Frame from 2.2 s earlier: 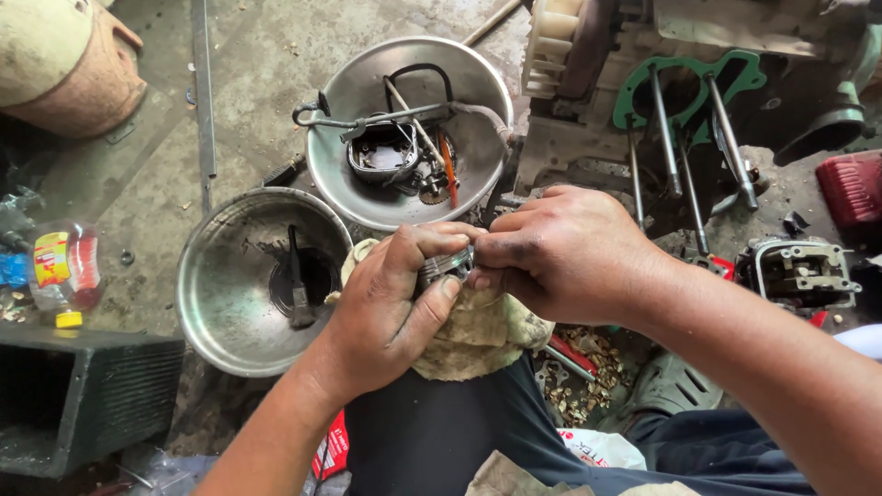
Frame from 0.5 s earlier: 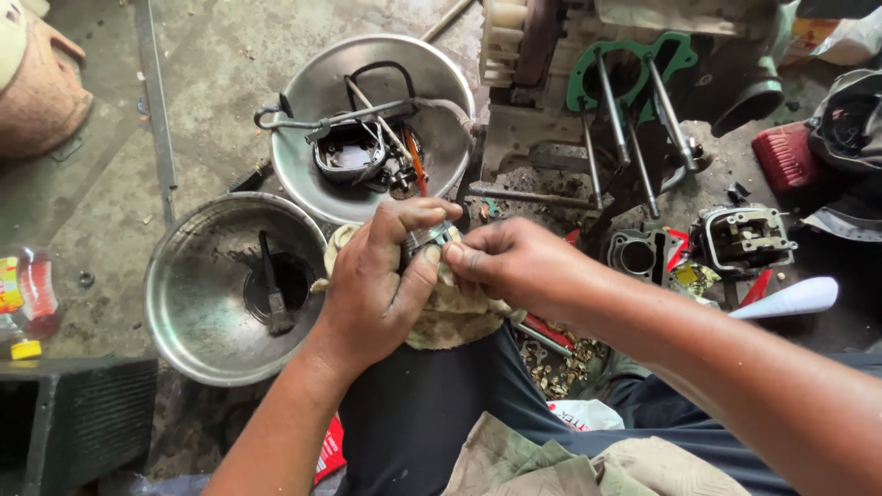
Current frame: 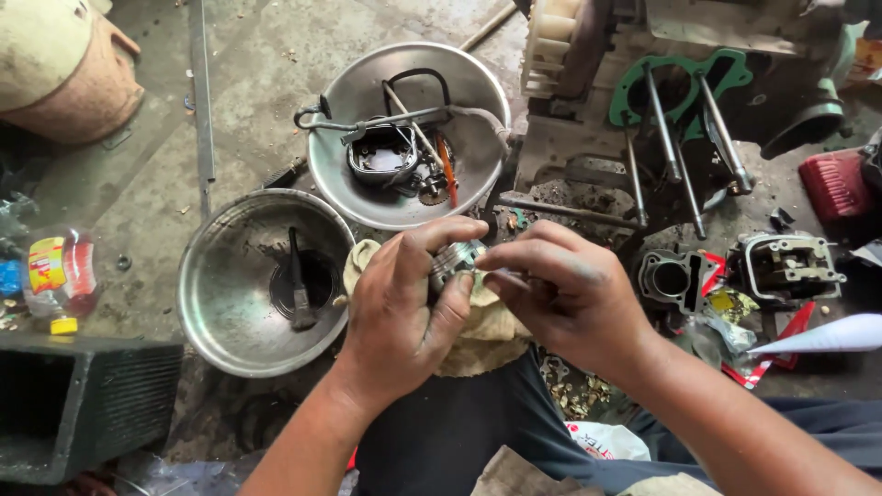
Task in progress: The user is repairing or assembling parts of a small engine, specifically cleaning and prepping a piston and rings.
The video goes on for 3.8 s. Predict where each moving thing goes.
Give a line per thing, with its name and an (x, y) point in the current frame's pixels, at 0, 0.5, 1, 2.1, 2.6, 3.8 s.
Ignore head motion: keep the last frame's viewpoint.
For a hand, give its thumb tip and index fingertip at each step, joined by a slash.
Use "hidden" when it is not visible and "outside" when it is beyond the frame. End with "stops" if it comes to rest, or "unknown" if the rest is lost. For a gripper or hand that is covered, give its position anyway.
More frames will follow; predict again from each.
silver piston: (456, 262) (451, 259) (447, 262) (449, 263) (450, 260) (439, 253)
red-handled screwdriver: hidden (513, 315) (510, 313) (565, 260) hidden hidden
left hand: (466, 278)/(465, 230) (463, 283)/(457, 214) (463, 286)/(451, 208) (454, 279)/(449, 224) (447, 275)/(460, 228) (444, 270)/(455, 222)
right hand: (497, 286)/(488, 263) (488, 291)/(475, 265) (485, 292)/(479, 264) (524, 226)/(516, 220) (486, 278)/(503, 270) (467, 271)/(469, 246)

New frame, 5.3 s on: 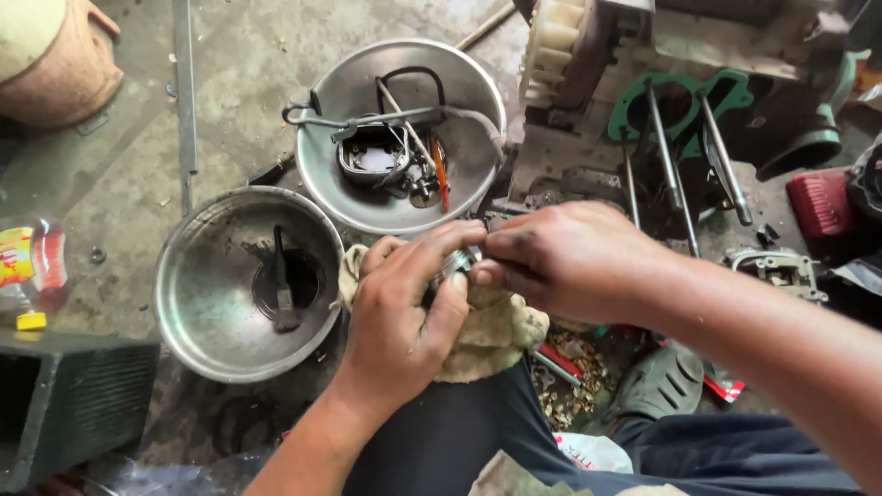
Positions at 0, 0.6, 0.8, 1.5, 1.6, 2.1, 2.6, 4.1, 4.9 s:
silver piston: (459, 263) (450, 281) (447, 284) (442, 286) (443, 284) (459, 289) (452, 282) (648, 322) (607, 287)
red-handled screwdriver: hidden (475, 285) hidden hidden hidden hidden (500, 278) hidden hidden
left hand: (458, 277)/(472, 229) (460, 308)/(469, 240) (463, 309)/(465, 247) (460, 308)/(465, 251) (458, 306)/(466, 248) (459, 310)/(483, 252) (470, 300)/(474, 228) (622, 340)/(610, 257) (619, 342)/(570, 210)
right hand: (483, 273)/(492, 255) (487, 295)/(503, 285) (476, 300)/(498, 289) (475, 299)/(488, 282) (476, 299)/(487, 281) (482, 300)/(500, 294) (507, 291)/(505, 285) (699, 366)/(628, 260) (619, 345)/(603, 274)

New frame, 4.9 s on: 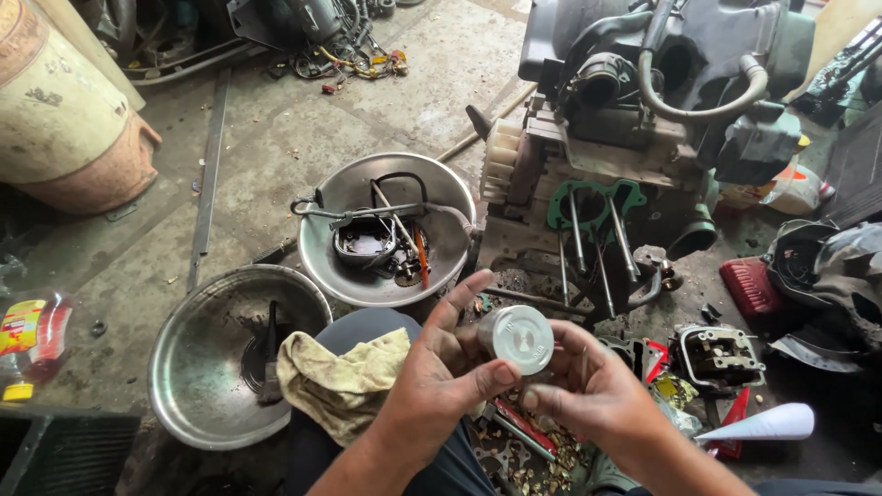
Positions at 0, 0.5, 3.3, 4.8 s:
silver piston: (518, 339) (469, 327) (468, 361) hidden
gold foil packet: (675, 393) (675, 393) outside hidden
left hand: (509, 372)/(487, 279) (425, 309)/(462, 275) (432, 334)/(464, 337) unknown
right hand: (534, 389)/(525, 333) (471, 417)/(469, 390) outside unknown

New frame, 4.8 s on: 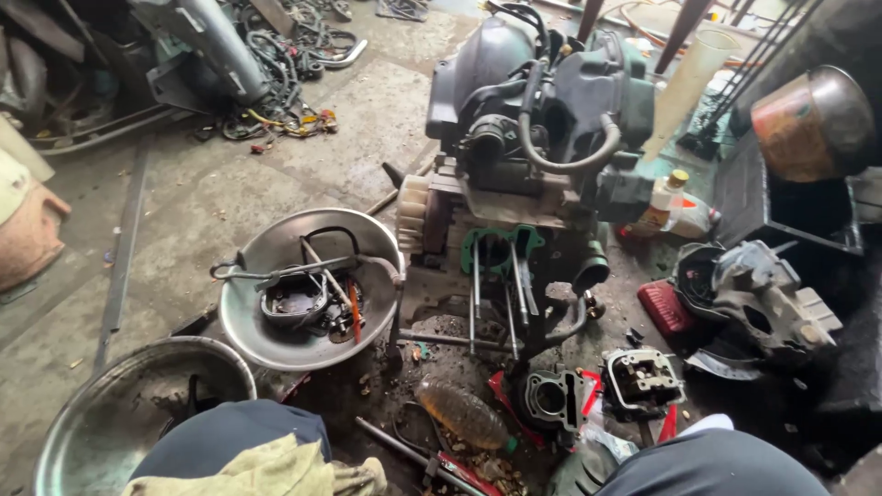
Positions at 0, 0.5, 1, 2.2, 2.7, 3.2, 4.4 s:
gold foil packet: hidden hidden (472, 474) (496, 383) (511, 402) (515, 384) (527, 390)

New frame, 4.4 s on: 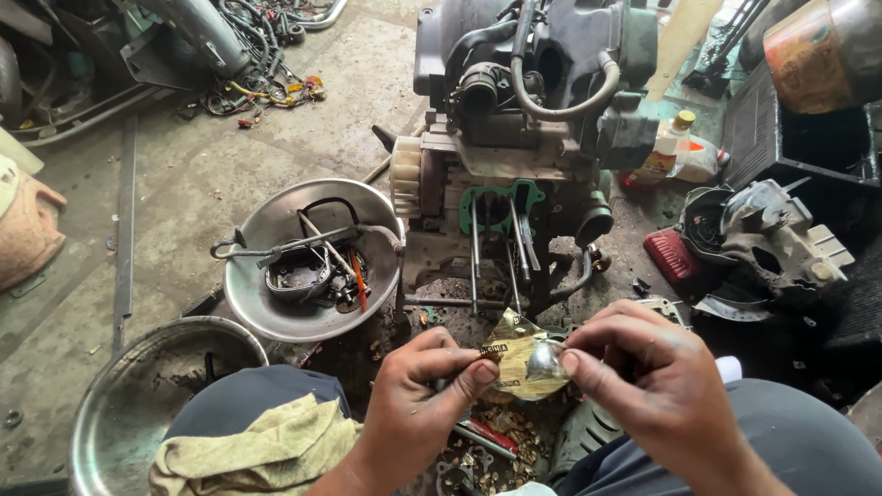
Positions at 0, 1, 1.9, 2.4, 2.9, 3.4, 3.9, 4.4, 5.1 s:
silver piston: hidden (454, 384) (471, 387) (440, 361) (452, 366) (450, 364) (452, 362) (457, 364) (469, 316)
red-handled screwdriver: hidden hidden hidden (832, 429) outside outside (794, 450) (699, 373) (635, 322)
gold foil packet: (524, 358) (488, 363) (477, 331) (471, 322) (486, 330) (483, 330) (486, 326) (492, 319) (459, 416)
set of piston rings: hidden (499, 353) (498, 317) (485, 315) (494, 324) (492, 324) (495, 321) (507, 313) (550, 255)
left hand: (494, 374)/(492, 366) (459, 329)/(473, 334) (456, 313)/(473, 323) (454, 309)/(467, 314) (461, 317)/(471, 315) (459, 318)/(471, 316) (461, 314)/(471, 309) (464, 309)/(482, 313) (507, 258)/(513, 255)
right hand: (566, 364)/(565, 356) (552, 398)/(526, 383) (528, 356)/(518, 351) (752, 291)/(705, 266) unknown

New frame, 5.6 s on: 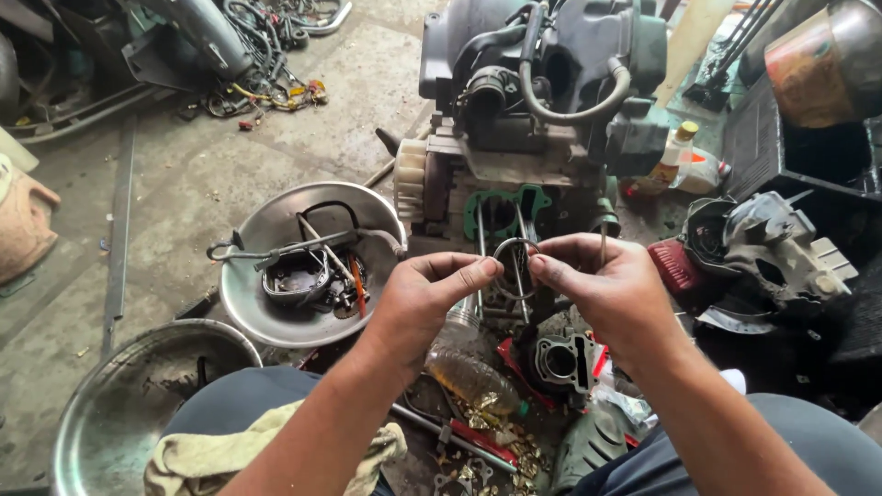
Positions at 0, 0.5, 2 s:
silver piston: (462, 314) (437, 308) (444, 308)
red-handled screwdriver: (601, 310) (583, 319) (589, 308)
set of piston rings: (517, 269) (499, 263) (499, 252)
left hand: (487, 267)/(494, 273) (458, 257)/(470, 260) (456, 250)/(472, 252)
right hand: (540, 263)/(533, 252) (530, 262)/(524, 251) (538, 250)/(536, 234)

